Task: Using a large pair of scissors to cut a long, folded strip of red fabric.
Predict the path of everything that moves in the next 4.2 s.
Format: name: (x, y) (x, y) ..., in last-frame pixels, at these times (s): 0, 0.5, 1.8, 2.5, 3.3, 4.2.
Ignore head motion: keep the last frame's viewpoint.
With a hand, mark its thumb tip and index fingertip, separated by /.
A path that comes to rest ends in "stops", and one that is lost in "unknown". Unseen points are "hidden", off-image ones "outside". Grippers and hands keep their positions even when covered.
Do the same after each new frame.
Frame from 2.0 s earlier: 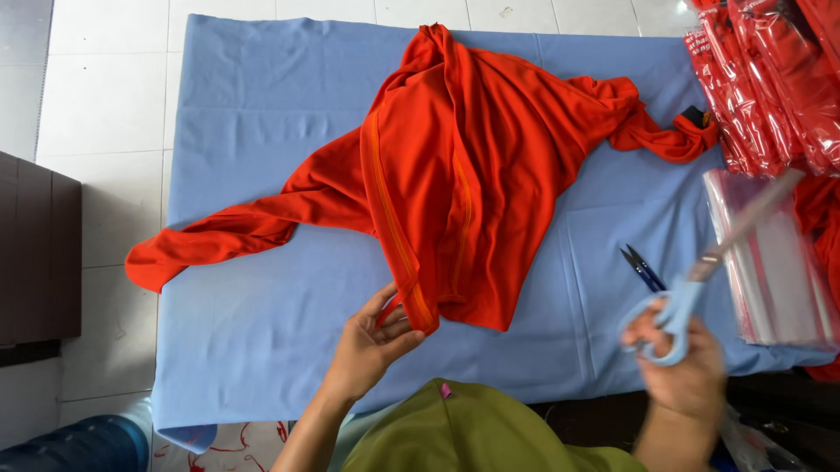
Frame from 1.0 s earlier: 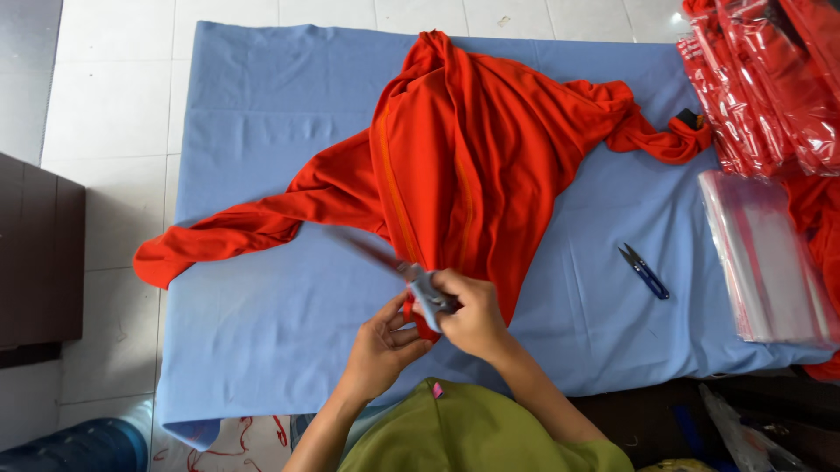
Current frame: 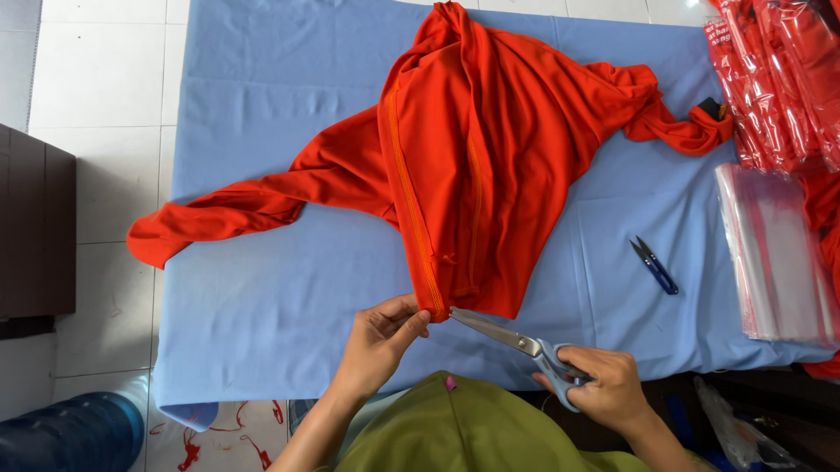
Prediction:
large scissors with light blue handles: (525, 344) (523, 338) (524, 363) (518, 370) stops
left hand: (429, 321)/(441, 310) (428, 321)/(441, 315) (453, 329)/(457, 320) (462, 328)/(469, 319) (472, 334)/(479, 327) (476, 336)/(484, 324)
right hand: (536, 382)/(563, 379) (544, 361)/(565, 365) (529, 400)/(561, 409) (538, 414)/(542, 408) (550, 410)/(545, 412) (539, 404)/(541, 410)

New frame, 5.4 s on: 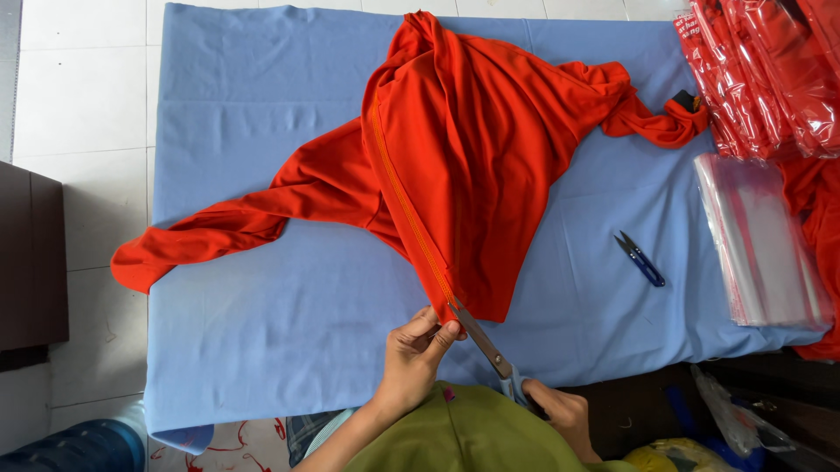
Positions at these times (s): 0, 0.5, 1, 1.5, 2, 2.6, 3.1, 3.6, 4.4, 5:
large scissors with light blue handles: (499, 361) (500, 362) (495, 363) (492, 360) (491, 358) (487, 350) (487, 345) (482, 344) (486, 337) (485, 337)
left hand: (458, 334)/(468, 321) (459, 334)/(468, 315) (456, 325)/(466, 323) (460, 327)/(471, 319) (448, 311)/(457, 330) (460, 320)/(463, 324) (458, 319)/(466, 317) (446, 305)/(458, 288) (443, 296)/(454, 306) (456, 305)/(456, 315)
right hand: (528, 404)/(526, 414) (527, 408)/(521, 413) (527, 409)/(520, 418) (525, 406)/(513, 410) (521, 405)/(512, 411) (510, 396)/(516, 406) (512, 397)/(511, 402) (495, 394)/(512, 397) (481, 386)/(499, 390) (504, 388)/(512, 390)

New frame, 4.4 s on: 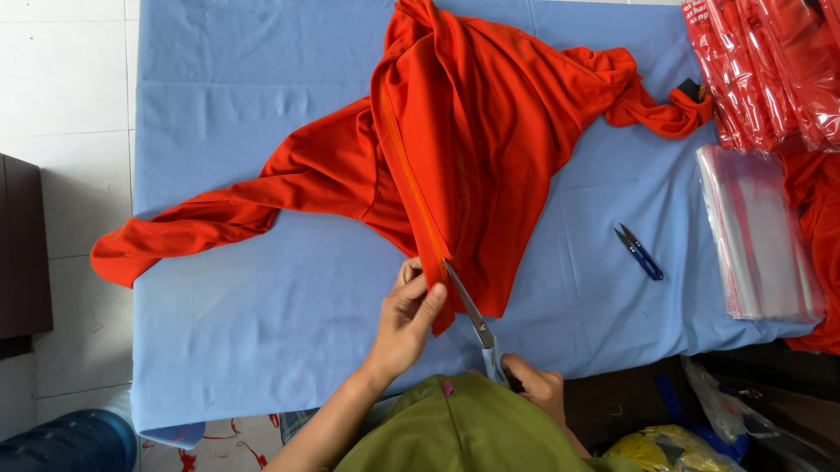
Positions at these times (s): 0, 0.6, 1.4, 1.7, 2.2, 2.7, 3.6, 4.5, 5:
left hand: (443, 295)/(454, 304) (456, 304)/(456, 314) (451, 297)/(456, 309) (456, 306)/(461, 307) (441, 284)/(444, 308) (454, 299)/(464, 301) (448, 289)/(446, 311) (454, 298)/(458, 309) (458, 298)/(459, 314)
right hand: (479, 384)/(498, 388) (503, 385)/(511, 387) (496, 387)/(512, 389) (489, 379)/(509, 384) (470, 380)/(503, 392) (491, 379)/(513, 385) (501, 376)/(516, 387) (477, 375)/(513, 384) (477, 369)/(506, 382)

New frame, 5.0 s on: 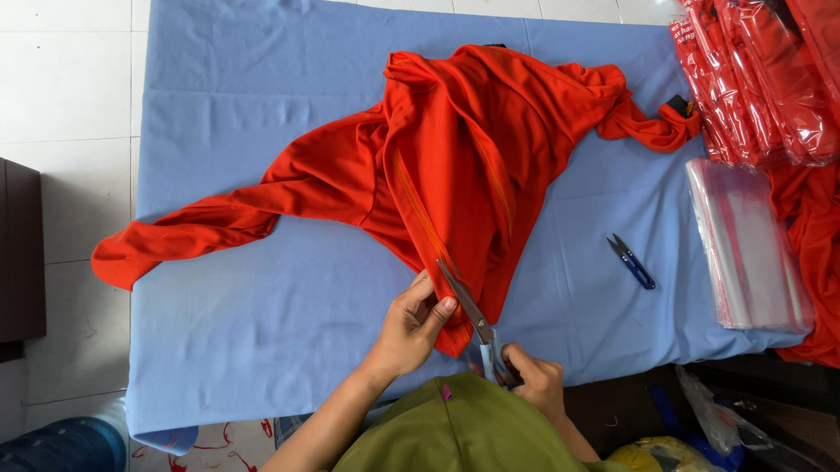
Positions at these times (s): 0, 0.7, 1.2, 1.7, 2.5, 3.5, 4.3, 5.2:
left hand: (455, 302)/(456, 317) (450, 295)/(451, 309) (451, 303)/(459, 302) (440, 285)/(441, 304) (444, 299)/(454, 295) (443, 294)/(451, 297) (436, 281)/(441, 295) (445, 297)/(453, 292)
right hand: (473, 373)/(501, 386) (479, 379)/(507, 387) (463, 375)/(506, 384) (458, 381)/(494, 379) (464, 366)/(502, 377) (459, 375)/(498, 375) (465, 374)/(506, 374) (476, 358)/(513, 369)

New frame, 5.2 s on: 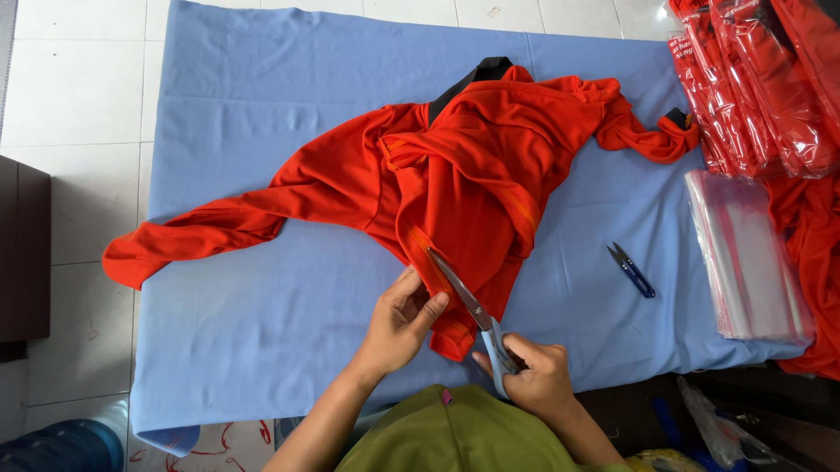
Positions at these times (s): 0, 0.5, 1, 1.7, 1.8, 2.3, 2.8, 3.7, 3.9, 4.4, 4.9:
large scissors with light blue handles: (482, 317) (476, 323) (479, 319) (505, 349) (532, 330) (497, 307) (496, 311) (444, 297) (438, 288) (487, 315) (463, 349)
red long-sleeved shirt with black collar: (457, 189) (457, 188) (459, 189) (460, 188) (462, 188) (464, 188) (461, 187) (443, 192) (442, 191) (439, 194) (435, 196)
left hand: (447, 300)/(455, 295) (437, 292)/(445, 290) (445, 302)/(452, 301) (420, 305)/(429, 286) (435, 315)/(442, 289) (428, 273)/(398, 249) (331, 206)/(354, 206) (342, 238)/(357, 231) (362, 272)/(387, 272) (393, 315)/(390, 290) (386, 314)/(396, 299)
right hand: (477, 362)/(514, 374) (460, 381)/(506, 375) (469, 371)/(508, 370) (503, 424)/(518, 392) (492, 397)/(515, 371) (467, 346)/(481, 338) (459, 356)/(475, 354) (417, 346)/(435, 344) (414, 342)/(431, 337) (476, 381)/(495, 366) (494, 395)/(496, 395)

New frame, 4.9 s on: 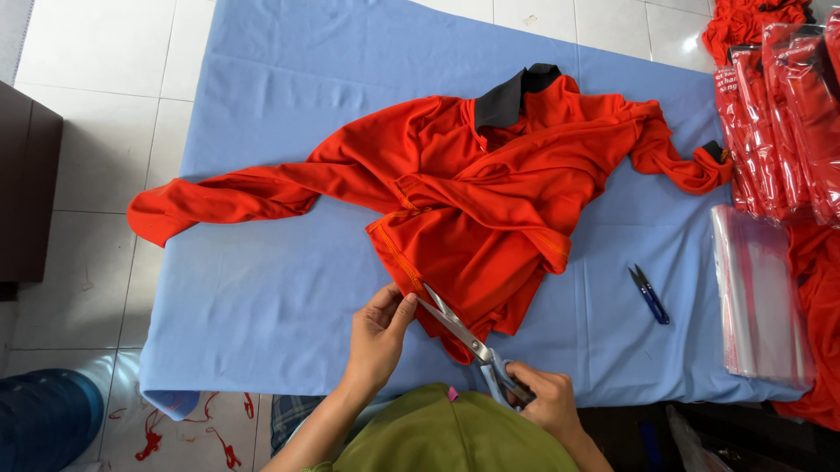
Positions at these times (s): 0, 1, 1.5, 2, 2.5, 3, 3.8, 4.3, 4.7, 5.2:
large scissors with light blue handles: (479, 349) (479, 344) (475, 337) (476, 335) (480, 338) (474, 342) (472, 333) stops
left hand: (414, 303)/(425, 290) (425, 313)/(425, 281) (430, 318)/(420, 276) (434, 320)/(425, 279) (437, 322)/(429, 283) (423, 305)/(427, 280) (428, 312)/(438, 288) (424, 299)/(436, 298) (428, 307)/(438, 296) (420, 297)/(433, 307)
right hand: (506, 397)/(509, 398) (482, 402)/(507, 397) (476, 400)/(505, 393) (484, 391)/(512, 395) (497, 388)/(506, 393) (472, 398)/(498, 398) (475, 381)/(505, 391) (463, 392)/(492, 386) (463, 387)/(487, 378) (471, 375)/(501, 388)

